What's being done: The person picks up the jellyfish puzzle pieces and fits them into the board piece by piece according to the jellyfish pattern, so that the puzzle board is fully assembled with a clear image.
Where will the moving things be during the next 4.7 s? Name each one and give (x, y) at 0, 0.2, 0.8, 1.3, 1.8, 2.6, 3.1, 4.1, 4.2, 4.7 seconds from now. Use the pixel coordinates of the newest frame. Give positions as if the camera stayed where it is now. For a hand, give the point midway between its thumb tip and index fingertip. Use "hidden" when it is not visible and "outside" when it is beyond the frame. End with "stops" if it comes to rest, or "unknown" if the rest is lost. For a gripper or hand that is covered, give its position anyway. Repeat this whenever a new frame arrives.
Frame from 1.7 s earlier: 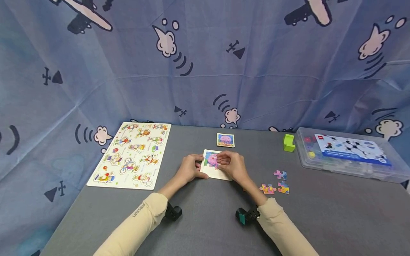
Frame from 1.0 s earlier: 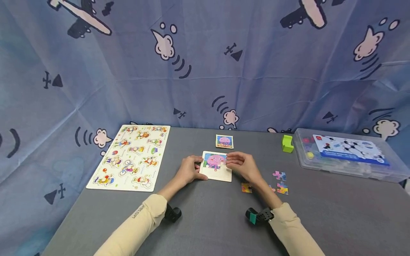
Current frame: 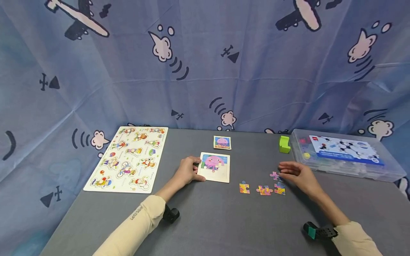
pink and blue puzzle piece: (277, 176) (278, 176) (276, 172) (263, 172) (244, 170) (227, 167) (223, 166) stops
right hand: (286, 169) (287, 174) (288, 172) (274, 171) (256, 169) (239, 166) (234, 165) (233, 164) stops

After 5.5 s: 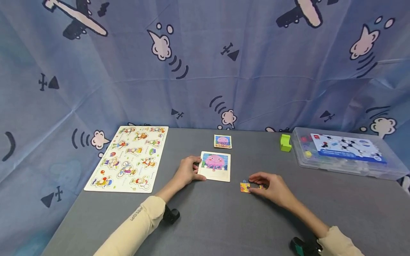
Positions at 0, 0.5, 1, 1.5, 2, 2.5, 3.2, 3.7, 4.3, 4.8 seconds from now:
yellow and orange corner puzzle piece: (245, 187) (245, 182) (241, 175) (233, 172) (220, 170) (209, 170) (205, 171) stops
right hand: (255, 184) (254, 182) (251, 175) (242, 172) (231, 169) (219, 169) (214, 170) (214, 167) (221, 166) (242, 173)

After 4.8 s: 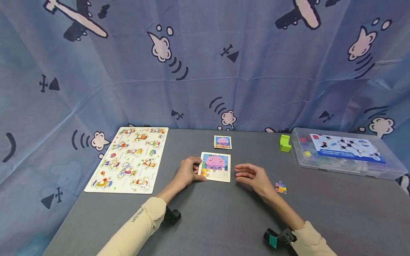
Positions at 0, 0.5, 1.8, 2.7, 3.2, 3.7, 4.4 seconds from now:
orange and pink puzzle piece: (266, 189) (266, 189) (264, 184) (245, 178) (231, 175) (221, 174) (215, 173)
right hand: (242, 173) (269, 181) (274, 181) (255, 176) (242, 173) (231, 171) (223, 171)

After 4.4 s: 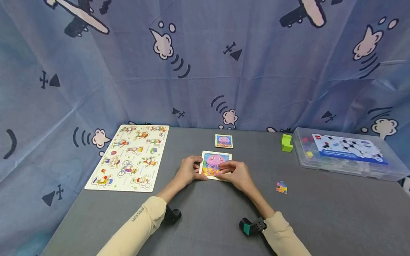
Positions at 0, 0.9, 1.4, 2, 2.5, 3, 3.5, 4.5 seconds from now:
right hand: (224, 171) (224, 171) (224, 171) (225, 168) (243, 167) (264, 171) (285, 180) (291, 186)

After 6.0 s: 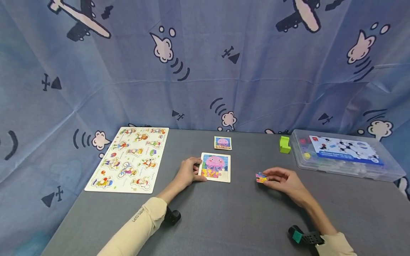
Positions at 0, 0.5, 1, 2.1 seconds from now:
blue, yellow and pink corner puzzle piece: (261, 178) (247, 173) (234, 170) (223, 174)
right hand: (270, 178) (256, 173) (243, 170) (234, 173)

